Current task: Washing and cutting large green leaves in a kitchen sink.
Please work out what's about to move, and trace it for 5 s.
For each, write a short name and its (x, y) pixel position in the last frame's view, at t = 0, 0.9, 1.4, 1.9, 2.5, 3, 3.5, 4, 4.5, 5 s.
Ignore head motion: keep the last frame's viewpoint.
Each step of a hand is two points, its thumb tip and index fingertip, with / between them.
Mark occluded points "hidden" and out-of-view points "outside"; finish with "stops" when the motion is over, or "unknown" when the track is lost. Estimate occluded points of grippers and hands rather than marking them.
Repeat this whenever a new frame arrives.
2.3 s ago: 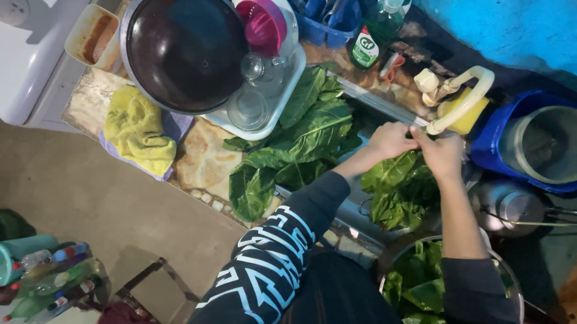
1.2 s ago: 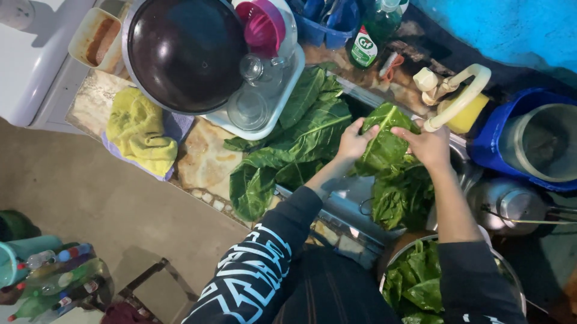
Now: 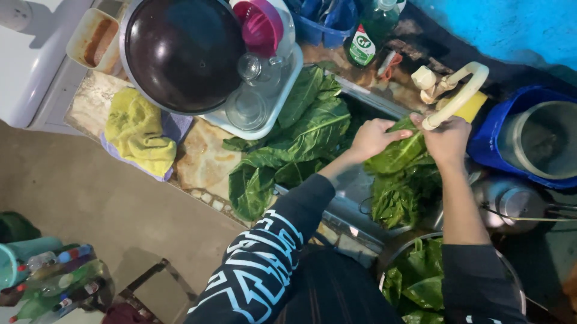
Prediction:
broad green leaf: (398, 151) (398, 141) (397, 148) (394, 143) (400, 140) (404, 135) (404, 138) (390, 133) (385, 139) (439, 152)
left hand: (413, 136)/(401, 134) (401, 125)/(400, 117) (411, 129)/(406, 127) (399, 124)/(393, 134) (406, 135)/(404, 135) (404, 127)/(400, 126) (385, 148)/(389, 145) (346, 160)/(345, 153) (336, 148)/(336, 143) (336, 157)/(339, 148)
right hand: (414, 117)/(423, 120) (403, 120)/(413, 121) (420, 110)/(427, 117) (401, 117)/(408, 110) (409, 120)/(415, 116) (414, 119)/(421, 107) (425, 120)/(435, 110) (426, 118)/(431, 113) (414, 147)/(422, 129) (450, 170)/(457, 157)

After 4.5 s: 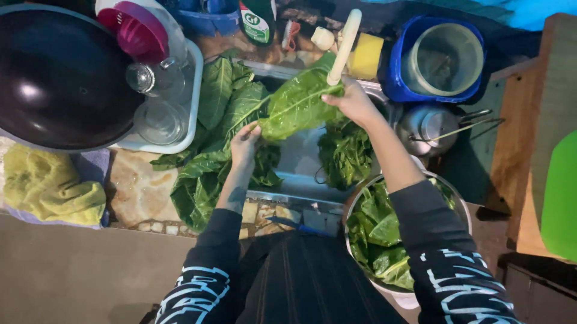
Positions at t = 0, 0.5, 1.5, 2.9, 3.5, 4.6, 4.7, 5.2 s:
broad green leaf: (302, 102) (352, 99) (443, 212) (443, 203) stops
large veined green leaf: (242, 112) (242, 112) (242, 112) (305, 125) (316, 118) (286, 119) (287, 119) (330, 114)
left hand: (259, 128)/(258, 123) (262, 136)/(262, 126) (264, 145)/(268, 142) (277, 124)/(287, 114) (311, 88)/(327, 94) (263, 98)/(285, 99) (268, 96)/(291, 98) (330, 78)/(332, 82)
right hand: (322, 99)/(323, 80) (358, 109)/(360, 95) (432, 279)/(420, 240) (329, 83)/(329, 75) (340, 81)/(363, 70) (328, 77)/(330, 84) (329, 77)/(331, 83) (345, 82)/(349, 71)

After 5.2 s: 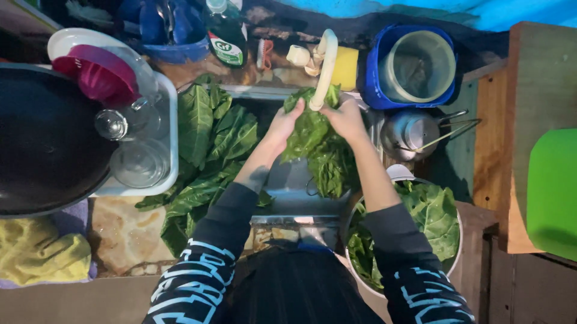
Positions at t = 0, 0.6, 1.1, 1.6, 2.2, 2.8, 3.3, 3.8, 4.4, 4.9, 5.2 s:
large veined green leaf: (308, 126) (304, 123) (304, 120) (326, 104) (304, 108) (308, 110) (305, 121) (318, 120) (363, 144) (459, 221) (426, 228)
left hand: (301, 100)/(304, 101) (281, 94)/(287, 97) (306, 100)/(301, 108) (313, 124)/(312, 129) (292, 122)/(297, 123) (273, 140)/(268, 144) (306, 118)/(290, 91) (300, 152)/(300, 147) (276, 167)/(281, 170) (268, 173)/(273, 175) (272, 176)/(274, 178)
right hand: (315, 104)/(318, 93) (355, 105)/(355, 96) (311, 99)/(312, 96) (351, 71)/(340, 69) (302, 102)/(306, 94) (328, 93)/(335, 85) (318, 103)/(316, 102) (330, 95)/(335, 86) (388, 136)/(394, 138) (483, 237)/(481, 227) (378, 256)/(401, 215)

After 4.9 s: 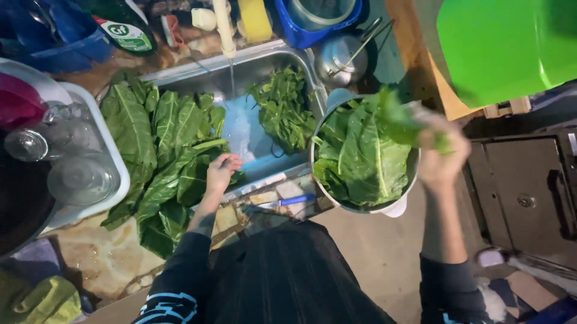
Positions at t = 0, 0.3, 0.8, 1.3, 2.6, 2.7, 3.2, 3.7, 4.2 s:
large veined green leaf: (401, 121) (379, 143) (368, 142) (378, 133) stops
light green leaf: hidden hidden hidden hidden (236, 87) (235, 86) (219, 83) (217, 83) (206, 63)
left hand: (231, 157)/(237, 157) (235, 158)/(239, 159) (236, 160)/(240, 161) (236, 160)/(234, 154) (230, 82)/(220, 73) (223, 80)/(223, 77) (193, 79)/(200, 75) (184, 80)/(191, 74) (222, 85)/(222, 78)
right hand: (427, 127)/(420, 118) (348, 187)/(354, 140) (340, 158)/(362, 123) (349, 154)/(366, 117) (235, 68)/(231, 66) (236, 68)/(232, 62) (224, 71)/(233, 66) (226, 81)/(235, 65) (234, 72)/(235, 70)

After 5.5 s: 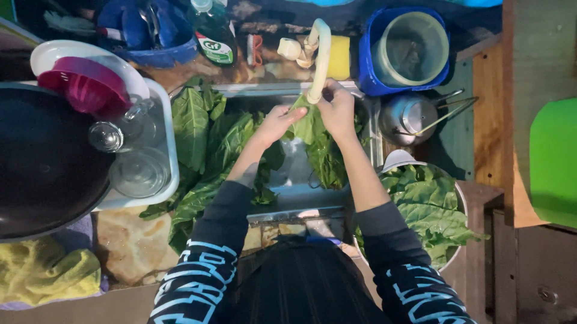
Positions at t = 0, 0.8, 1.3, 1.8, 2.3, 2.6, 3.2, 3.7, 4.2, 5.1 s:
light green leaf: (307, 121) (315, 109) (407, 169) (441, 198) (422, 201) stops
small dark green leaf: hidden hidden hidden hidden (278, 146) (279, 144) (307, 131) (297, 120) (302, 111) (293, 112)
left hand: (303, 112)/(307, 116) (289, 118)/(289, 117) (309, 117)/(315, 116) (362, 132)/(369, 127) (327, 160)/(328, 145) (277, 148)/(264, 139) (301, 124)/(301, 112) (299, 111)/(300, 107) (301, 94)/(300, 92) (284, 125)/(285, 124)
right hand: (306, 95)/(310, 85) (332, 96)/(340, 93) (428, 166)/(434, 163) (433, 195)/(448, 187) (440, 189)/(445, 185) (414, 206)/(433, 191) (341, 135)/(355, 118) (300, 92)/(306, 96) (306, 98)/(310, 91) (299, 97)/(308, 104)

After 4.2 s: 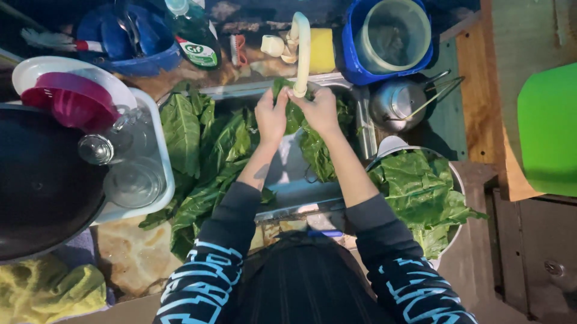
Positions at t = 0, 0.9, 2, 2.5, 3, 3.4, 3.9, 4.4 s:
small dark green leaf: (288, 106) (280, 108) (409, 180) stops
long green leaf with pale stem: (225, 144) (225, 144) (228, 131) (207, 124) (278, 121) (274, 123) (282, 113) (280, 103)
left hand: (285, 90)/(284, 88) (272, 122)/(273, 122) (225, 137)/(216, 131) (190, 122)/(189, 117) (264, 112)/(261, 105) (243, 109)/(248, 105) (273, 100)/(283, 98) (270, 106)/(262, 90)
right hand: (290, 93)/(294, 85) (283, 92)/(293, 99) (438, 178)/(455, 156) (368, 159)/(382, 143) (277, 98)/(278, 93) (286, 89)/(291, 90) (282, 101)/(291, 91) (297, 81)/(286, 88)

